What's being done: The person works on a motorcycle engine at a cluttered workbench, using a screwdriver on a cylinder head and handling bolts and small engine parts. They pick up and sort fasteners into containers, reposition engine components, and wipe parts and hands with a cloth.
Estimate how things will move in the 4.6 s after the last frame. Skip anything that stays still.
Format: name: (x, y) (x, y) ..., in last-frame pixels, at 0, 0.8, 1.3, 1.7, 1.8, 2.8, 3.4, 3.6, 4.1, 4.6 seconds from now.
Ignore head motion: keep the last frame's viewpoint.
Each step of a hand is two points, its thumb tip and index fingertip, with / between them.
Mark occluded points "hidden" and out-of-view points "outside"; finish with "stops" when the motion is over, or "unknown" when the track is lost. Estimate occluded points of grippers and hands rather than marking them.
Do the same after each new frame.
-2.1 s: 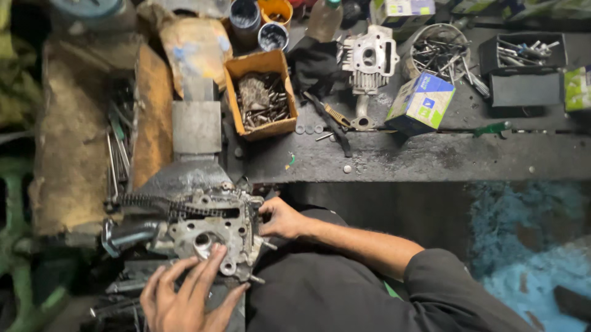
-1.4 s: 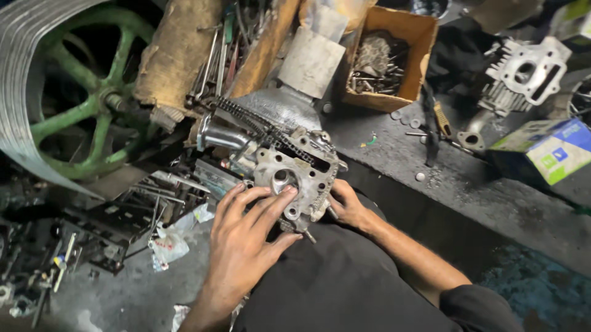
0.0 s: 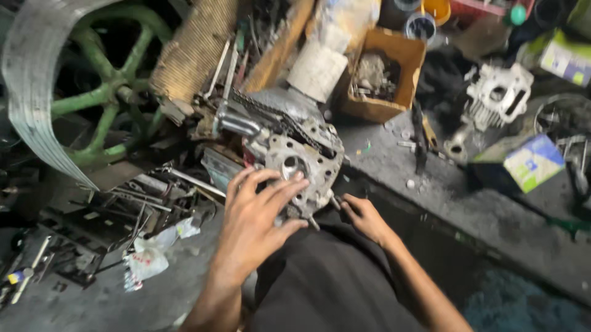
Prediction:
small open brown cardboard box of parts: (381, 76) (381, 76) (378, 91) (377, 108) (377, 106) (385, 80) stops
black cloth: (443, 81) (443, 81) (443, 81) (443, 81) (443, 81) (473, 110) (578, 248) (509, 225) (468, 169) (413, 173)
valve seat cutter with metal stem: hidden (271, 190) (272, 189) (268, 198) (266, 200) (264, 192) (274, 177) hidden hidden hidden
left hand: (305, 225)/(305, 180) (286, 167)/(280, 164) (285, 170)/(279, 166) (281, 181)/(275, 176) (279, 184)/(273, 179) (277, 174)/(273, 174) (289, 165)/(283, 161) (278, 187)/(277, 195) (448, 194)/(461, 176) outside
right hand: (344, 204)/(344, 204) (396, 115)/(389, 97) (376, 140)/(365, 122) (369, 162)/(362, 133) (369, 158)/(363, 131) (485, 123)/(496, 94) outside (549, 248)/(565, 210) (466, 211)/(456, 181) (412, 199)/(406, 178)

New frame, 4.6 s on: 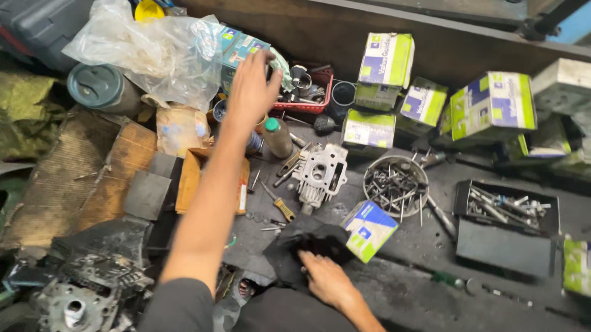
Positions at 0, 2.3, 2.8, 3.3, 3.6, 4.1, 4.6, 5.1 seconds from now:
valve seat cutter with metal stem: hidden hidden hidden hidden (264, 207) (258, 292) (271, 292) (283, 313)
right hand: (311, 274)/(303, 252) (299, 284)/(294, 274) (297, 284)/(293, 271) (298, 276)/(298, 272) (299, 271)/(296, 265) (296, 267)/(301, 252) (287, 298)/(283, 274) (287, 320)/(290, 298)

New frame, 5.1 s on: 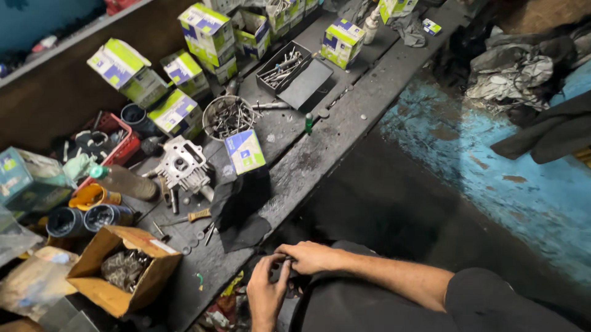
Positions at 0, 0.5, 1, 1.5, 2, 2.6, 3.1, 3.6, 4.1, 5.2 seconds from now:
valve seat cutter with metal stem: (280, 264) (306, 213) (407, 124) (387, 73) (376, 73) (378, 73) (384, 36) hidden hidden hidden
large grey patterned rag: outside outside outside outside outside outside outside (389, 62) (384, 78) (383, 80)
green and white Valve Guide box: (397, 6) (397, 6) (397, 6) (397, 6) (397, 6) (397, 6) (397, 6) (397, 6) (390, 10) (353, 3)
small dark grey rag: (409, 30) (409, 30) (409, 30) (409, 30) (409, 30) (409, 30) (409, 30) (409, 30) (409, 30) (403, 45)
left hand: (286, 263)/(279, 257) (305, 210)/(299, 212) (417, 113)/(407, 109) (388, 71)/(388, 76) (378, 66)/(378, 78) (376, 68)/(382, 79) (377, 39)/(380, 38) (385, 65)/(377, 68) (391, 70)/(383, 74) (383, 74)/(378, 76)
right hand: (289, 264)/(276, 254) (326, 212)/(317, 209) (408, 135)/(403, 129) (402, 69)/(394, 63) (362, 4)/outside outside outside (427, 27)/(421, 17) (398, 9)/outside (415, 49)/(401, 40)

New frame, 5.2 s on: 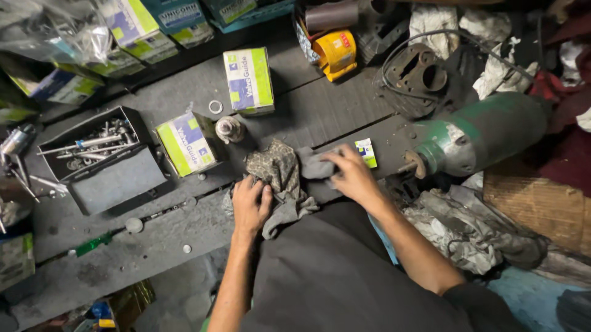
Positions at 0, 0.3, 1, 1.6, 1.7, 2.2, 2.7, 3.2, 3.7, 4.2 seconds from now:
small dark grey rag: (317, 163) (475, 129) (296, 143) stops
yellow plastic cup: (335, 53) (335, 53) (335, 53) (330, 65) (331, 84) (329, 110) stops
metal cylinder sleeve: (331, 16) (331, 16) (331, 16) (331, 16) (331, 16) (331, 16) (321, 12) (316, 51) (316, 14) (313, 5)
small open red carton: (309, 32) (309, 32) (309, 32) (309, 32) (309, 32) (309, 32) (309, 32) (308, 64) (309, 31) (313, 32)
left hand: (268, 189)/(263, 186) (266, 187)/(261, 188) (266, 184)/(261, 179) (268, 182)/(263, 177) (268, 182)/(263, 177) (267, 181)/(262, 175) (268, 178)/(262, 172) (269, 180)/(265, 176) (269, 180)/(264, 175) (264, 181)/(260, 177)
right hand: (333, 173)/(322, 152) (444, 148)/(486, 133) (315, 116)/(330, 90) (338, 49)/(349, 45) (343, 69)/(347, 67) (327, 61)/(337, 41) (289, 28)/outside (303, 64)/(326, 27) (296, 16)/outside outside

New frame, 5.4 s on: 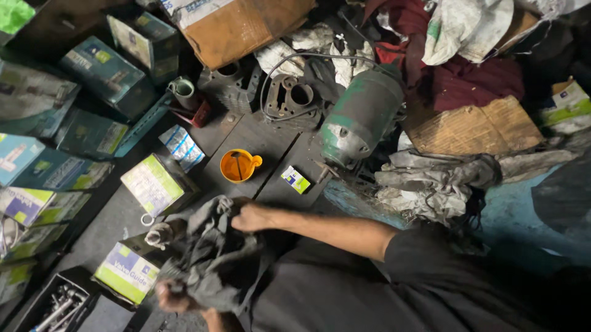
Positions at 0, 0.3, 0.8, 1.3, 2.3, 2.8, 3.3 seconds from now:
valve seat cutter with metal stem: hidden hidden (144, 298) (198, 275) (241, 244) (265, 239) (284, 253)
large grey patterned rag: (211, 263) (219, 248) (264, 139) (319, 27) (276, 83) stops
left hand: (171, 269)/(163, 281) (205, 275)/(190, 274) (122, 309)/(151, 289) (179, 278)/(200, 273) (243, 240)/(246, 236) (267, 242)/(265, 236) (293, 254)/(282, 251)
right hand: (232, 224)/(217, 208) (243, 263)/(220, 252) (271, 159)/(266, 110) (304, 46)/outside (250, 243)/(238, 232) (271, 224)/(267, 215) (289, 249)/(280, 246)

